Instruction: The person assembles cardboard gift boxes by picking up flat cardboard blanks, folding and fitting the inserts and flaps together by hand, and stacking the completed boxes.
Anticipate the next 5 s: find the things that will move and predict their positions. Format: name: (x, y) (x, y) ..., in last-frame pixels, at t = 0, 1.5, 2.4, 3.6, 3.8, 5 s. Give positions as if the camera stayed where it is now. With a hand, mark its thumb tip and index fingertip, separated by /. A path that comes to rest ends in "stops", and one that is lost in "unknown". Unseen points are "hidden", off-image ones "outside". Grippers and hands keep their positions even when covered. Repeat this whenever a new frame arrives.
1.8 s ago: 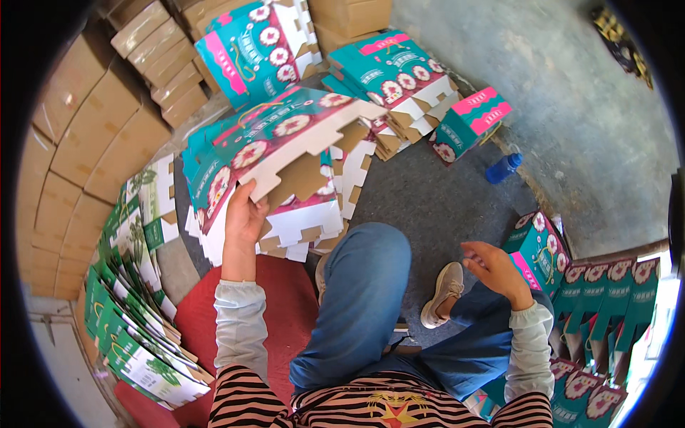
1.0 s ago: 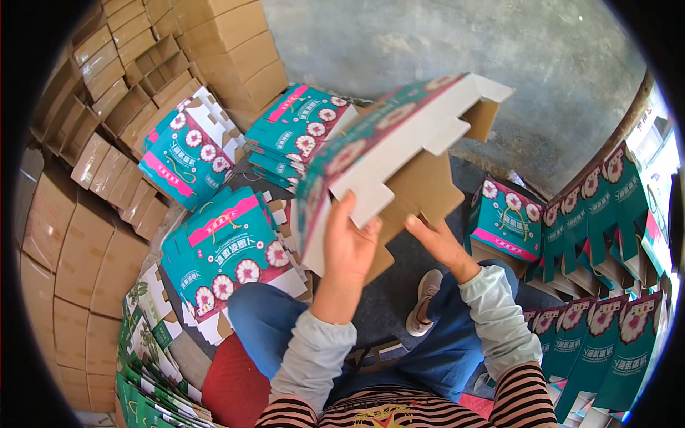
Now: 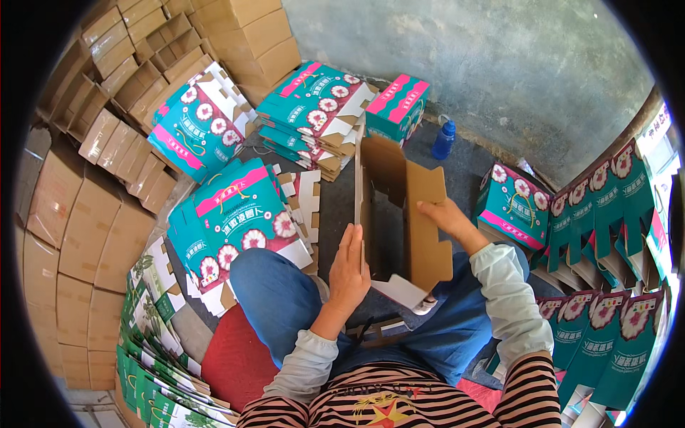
teal and pink cardboard gift box: (398, 223) (406, 210) (409, 211) (420, 221) (414, 223) (398, 231)
left hand: (369, 255)/(357, 225) (400, 262)/(392, 231) (394, 269)/(396, 241) (431, 286)/(428, 259) (424, 285)/(424, 259) (391, 271)/(379, 244)
right hand: (421, 200)/(417, 198) (420, 275)/(423, 266) (416, 193)/(420, 180) (425, 183)/(439, 160) (429, 185)/(441, 162) (439, 250)/(426, 226)

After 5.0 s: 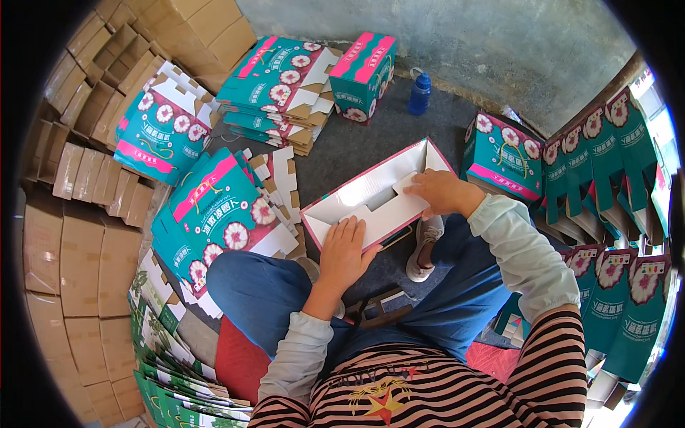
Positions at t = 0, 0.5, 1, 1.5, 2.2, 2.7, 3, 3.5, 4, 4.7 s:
teal and pink cardboard gift box: (380, 201) (375, 199) (380, 208) (358, 150) (374, 208) (367, 202) (368, 201) (368, 198) (367, 207) (367, 207)
left hand: (379, 246)/(361, 218) (360, 237)/(340, 212) (292, 216)/(323, 228) (302, 217)/(309, 205) (303, 224)/(302, 217) (328, 217)/(318, 214) (330, 219)/(316, 216) (327, 221)/(314, 212) (302, 226)/(298, 215) (324, 223)/(320, 215)
right hand: (428, 215)/(410, 191) (420, 178)/(420, 164) (434, 133)/(433, 160) (456, 115)/(441, 123) (428, 152)/(421, 164) (413, 184)/(414, 179) (410, 170)/(421, 172) (412, 139)/(422, 148) (412, 163)/(413, 152) (409, 185)/(390, 157)

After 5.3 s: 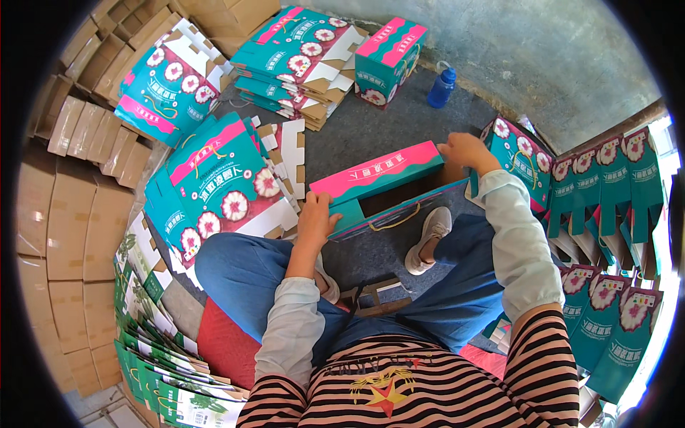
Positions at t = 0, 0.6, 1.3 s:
right hand: (439, 149)/(445, 138) (431, 177)/(426, 172) (431, 192)/(429, 175)

